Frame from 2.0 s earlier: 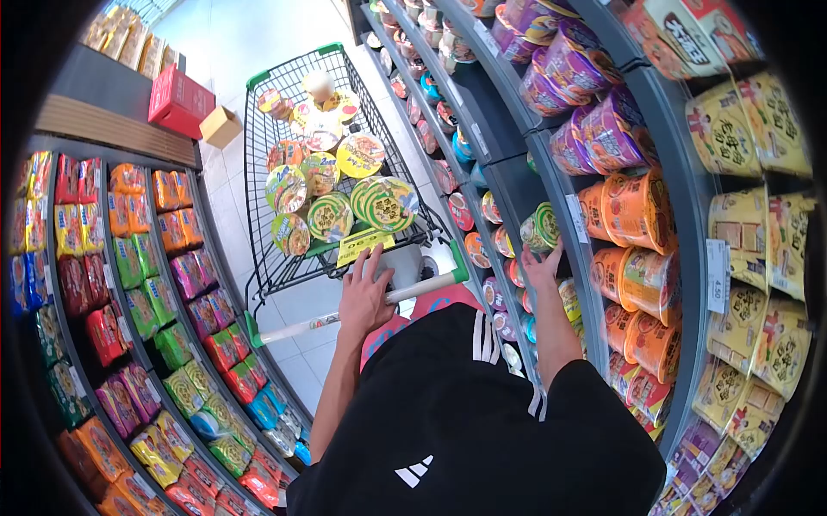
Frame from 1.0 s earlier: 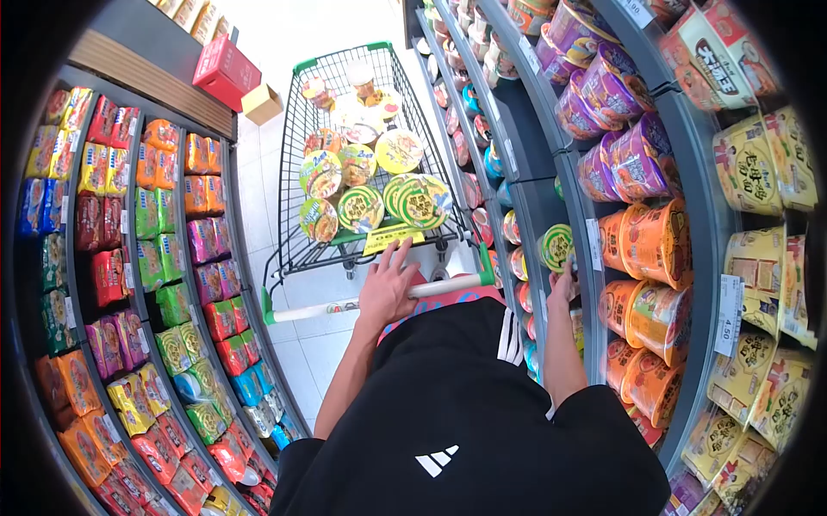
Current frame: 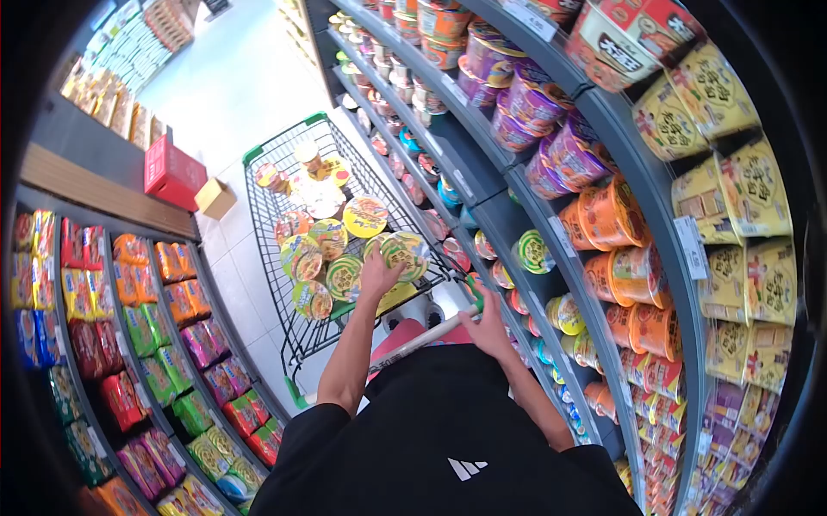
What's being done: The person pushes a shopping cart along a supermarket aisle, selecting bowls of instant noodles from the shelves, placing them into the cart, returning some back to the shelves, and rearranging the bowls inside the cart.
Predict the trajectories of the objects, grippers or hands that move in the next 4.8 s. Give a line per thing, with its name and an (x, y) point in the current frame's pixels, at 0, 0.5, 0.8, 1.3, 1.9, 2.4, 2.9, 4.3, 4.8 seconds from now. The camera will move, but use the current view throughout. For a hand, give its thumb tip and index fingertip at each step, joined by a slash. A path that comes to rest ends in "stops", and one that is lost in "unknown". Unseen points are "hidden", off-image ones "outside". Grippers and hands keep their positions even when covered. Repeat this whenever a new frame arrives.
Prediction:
shopping cart with green trim: (346, 243) (341, 246) (341, 242) (341, 247) (340, 250) (340, 246) (338, 242) (327, 237) (330, 238)
green instant noodle bowl: (404, 255) (405, 257) (395, 257) (390, 256) (497, 273) (534, 247) stops
left hand: (406, 263)/(377, 242) (400, 261)/(385, 243) (403, 275)/(394, 251) (398, 266)/(360, 234) (407, 323)/(389, 287) (377, 332)/(369, 315) (375, 333)/(370, 317) (365, 297)/(342, 255) (358, 288)/(352, 252)
right hand: (463, 311)/(476, 288) (457, 319)/(468, 295) (457, 320)/(468, 296) (456, 321)/(477, 295) (515, 279)/(494, 274) (552, 250)/(549, 258) (558, 250)/(551, 256) (429, 311)/(433, 295) (432, 309)/(435, 300)

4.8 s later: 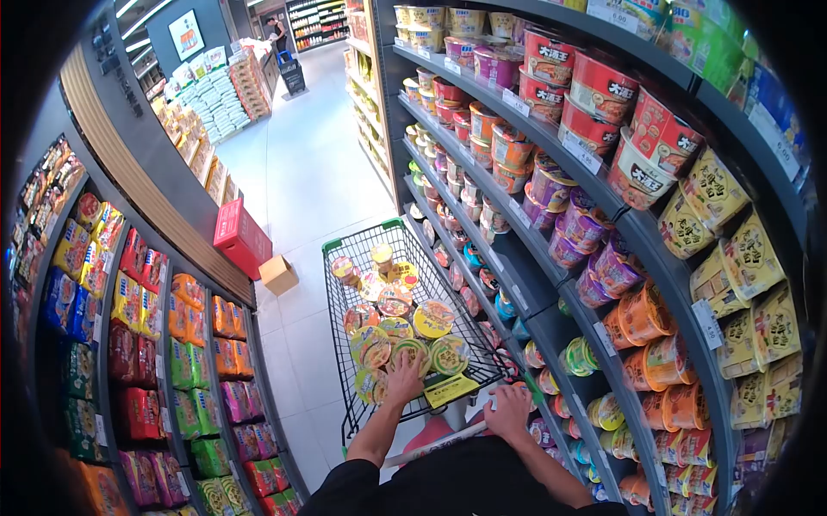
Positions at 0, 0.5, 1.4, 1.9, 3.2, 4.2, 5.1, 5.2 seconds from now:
green instant noodle bowl: (410, 357) (411, 359) (440, 380) (468, 368) (479, 384) (517, 366) (548, 312) (552, 314)
left hand: (419, 381)/(418, 349) (424, 375)/(421, 342) (437, 393)/(411, 355) (470, 384)/(438, 342) (494, 393)/(453, 367) (512, 383)/(472, 360) (443, 418)/(429, 407) (442, 419)/(429, 407)
right hand: (490, 402)/(493, 394) (491, 402)/(493, 398) (470, 377)/(463, 373) (497, 360)/(469, 367) (488, 362)/(463, 381) (515, 402)/(545, 346) (559, 319)/(548, 327) (563, 319)/(552, 329)

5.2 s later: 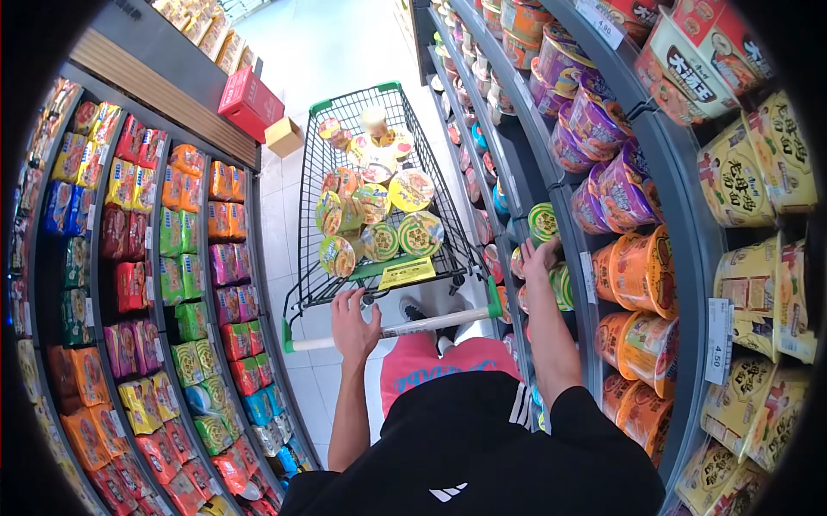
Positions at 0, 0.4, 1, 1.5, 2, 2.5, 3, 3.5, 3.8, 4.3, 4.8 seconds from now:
shopping cart with green trim: (379, 204) (378, 204) (376, 203) (376, 201) (378, 200) (364, 196) (357, 201) stops
green instant noodle bowl: (420, 233) (420, 233) (420, 233) (420, 233) (422, 238) (390, 222) (390, 267) (385, 273) (381, 278) (379, 287) (373, 288)
left hand: (374, 307)/(362, 290) (373, 308)/(362, 291) (361, 303)/(355, 287) (393, 244)/(387, 231) (423, 236)/(415, 223) (378, 222)/(382, 226) (368, 257)/(383, 257) (383, 282)/(384, 250) (382, 285)/(383, 252) (379, 288)/(376, 252) (374, 286)/(373, 248)
right hand: (556, 235)/(542, 242) (540, 243)/(539, 253) (466, 286)/(476, 271) (469, 279)/(476, 268) (461, 288)/(468, 277) (436, 282)/(455, 266) (365, 296)/(424, 262) (379, 292)/(419, 267) (379, 295)/(416, 274) (388, 298)/(416, 272) (392, 295)/(409, 276)

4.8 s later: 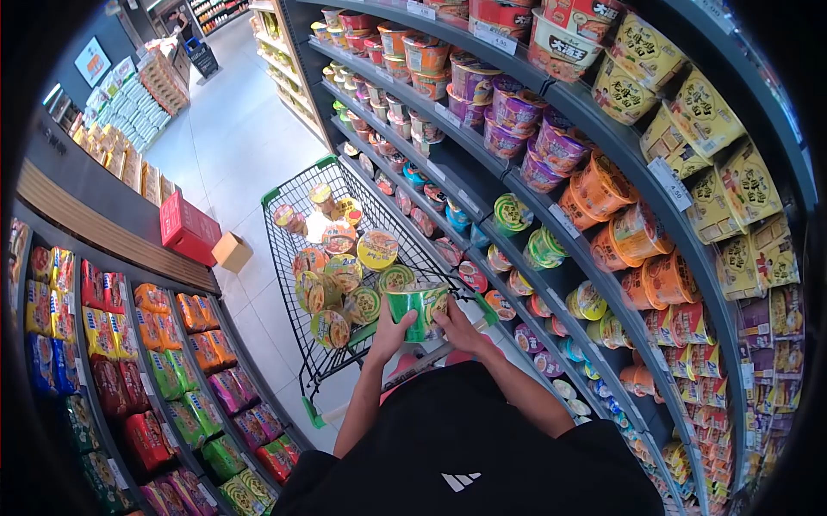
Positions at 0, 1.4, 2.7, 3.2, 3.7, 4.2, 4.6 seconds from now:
shopping cart with green trim: (349, 268) (349, 268) (349, 268) (361, 250) (382, 243) stops
green instant noodle bowl: (416, 311) (420, 309) (451, 295) (505, 219) (511, 207) stops
left hand: (414, 311)/(394, 285) (401, 305)/(393, 284) (457, 329)/(427, 263) (515, 242)/(490, 201) (530, 217)/(500, 186) (519, 225)/(491, 188) (429, 296)/(417, 280)
right hand: (431, 312)/(433, 295) (439, 306)/(434, 291) (450, 332)/(476, 284) (511, 307)/(516, 286) (536, 298)/(537, 285) (532, 297)/(533, 285) (557, 266)/(556, 270)

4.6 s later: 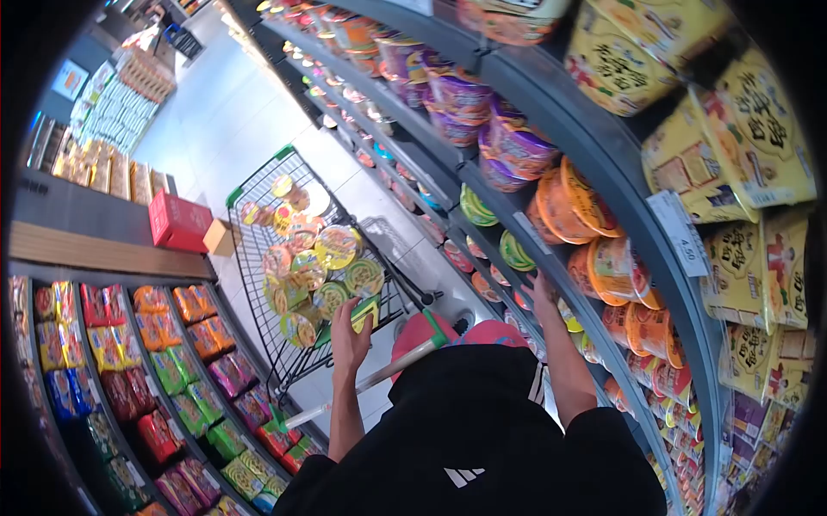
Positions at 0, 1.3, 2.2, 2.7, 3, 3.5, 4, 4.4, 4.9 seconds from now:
shopping cart with green trim: (317, 264) (282, 293) (293, 274) (296, 271) (296, 273) (292, 279) stops
green instant noodle bowl: (332, 298) (332, 298) (332, 298) (330, 296) (326, 300) (324, 309) (343, 338) stops
left hand: (369, 317)/(357, 300) (330, 354)/(317, 344) (344, 311)/(326, 283) (345, 311)/(321, 278) (343, 310)/(317, 280) (302, 311)/(302, 292) (319, 334)/(318, 305) stops
right hand: (539, 264)/(541, 265) (403, 333)/(415, 301) (412, 328)/(421, 304) (414, 332)/(420, 306) (413, 334)/(420, 306) (388, 334)/(400, 308) (344, 348)/(365, 313) stops

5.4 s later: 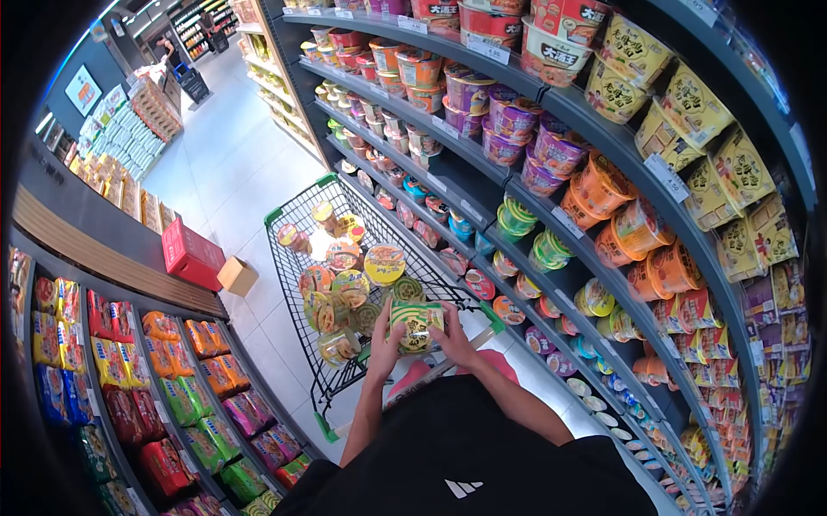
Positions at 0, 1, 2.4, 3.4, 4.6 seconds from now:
green instant noodle bowl: (416, 326) (425, 326) (474, 179) (479, 191) (479, 191)
left hand: (403, 324)/(391, 301) (439, 355)/(412, 311) (398, 363)/(396, 339) stops
right hand: (430, 327)/(435, 304) (434, 327)/(439, 308) (480, 177)/(491, 194) (518, 244)/(535, 238) (439, 275)/(453, 254)

